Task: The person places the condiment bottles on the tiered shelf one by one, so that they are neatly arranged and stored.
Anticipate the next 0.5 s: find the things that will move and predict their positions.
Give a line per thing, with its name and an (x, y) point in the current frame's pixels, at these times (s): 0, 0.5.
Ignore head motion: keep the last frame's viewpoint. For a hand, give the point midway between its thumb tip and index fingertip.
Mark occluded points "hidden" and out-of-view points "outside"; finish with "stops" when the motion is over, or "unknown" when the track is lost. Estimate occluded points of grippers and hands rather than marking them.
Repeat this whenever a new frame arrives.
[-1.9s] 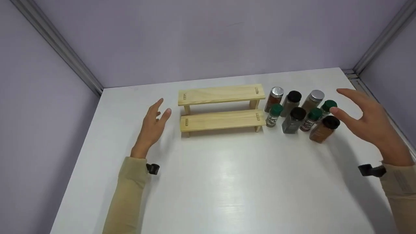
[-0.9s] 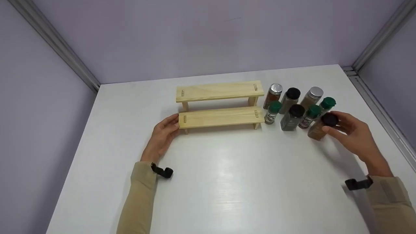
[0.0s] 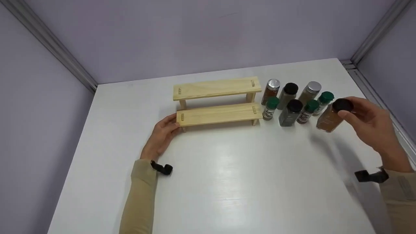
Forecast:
black-capped jar of orange-brown spice: (333, 116) (320, 100)
right hand: (338, 107) (326, 90)

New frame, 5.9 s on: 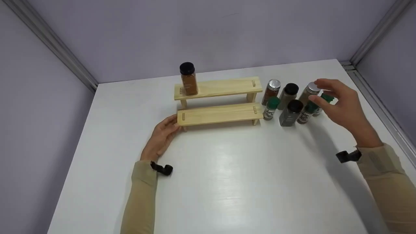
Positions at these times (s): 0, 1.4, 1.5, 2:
green-capped bottle of red spice: (307, 112) (311, 111) (312, 109) (316, 92)
right hand: (311, 90) (314, 103) (315, 101) (319, 83)

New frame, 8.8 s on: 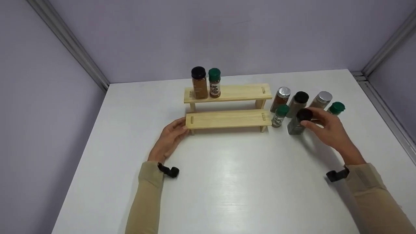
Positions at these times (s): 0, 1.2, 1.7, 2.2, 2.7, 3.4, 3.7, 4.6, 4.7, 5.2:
black-capped jar of dark green herbs: (299, 122) (303, 105) (287, 97) (266, 88) (244, 82) (233, 81) stops
right hand: (302, 116) (307, 95) (290, 86) (268, 76) (244, 74) (232, 71) (233, 70) (275, 87) (278, 90) (281, 102)

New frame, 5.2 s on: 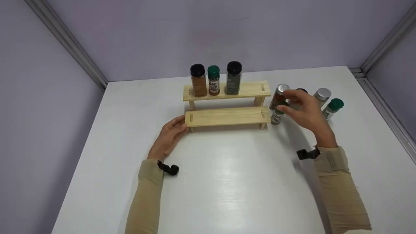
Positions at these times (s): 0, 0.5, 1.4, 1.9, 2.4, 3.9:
green-capped bottle with white label: (278, 114) (279, 113) (284, 106) (287, 98) (277, 91) (254, 77)
right hand: (280, 99) (279, 106) (285, 99) (288, 91) (279, 82) (253, 70)

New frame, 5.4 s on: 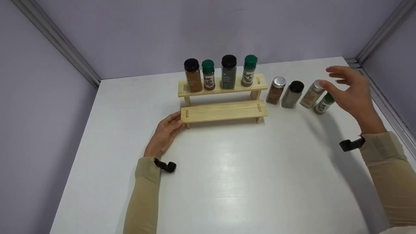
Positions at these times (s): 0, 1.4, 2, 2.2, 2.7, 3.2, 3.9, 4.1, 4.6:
green-capped bottle with white label: (325, 103) (327, 103) (324, 99) (319, 97) (299, 93) (274, 94) (234, 88) (226, 87) (202, 92)
right hand: (321, 76) (328, 96) (327, 92) (320, 91) (300, 87) (274, 87) (232, 83) (224, 80) (200, 87)

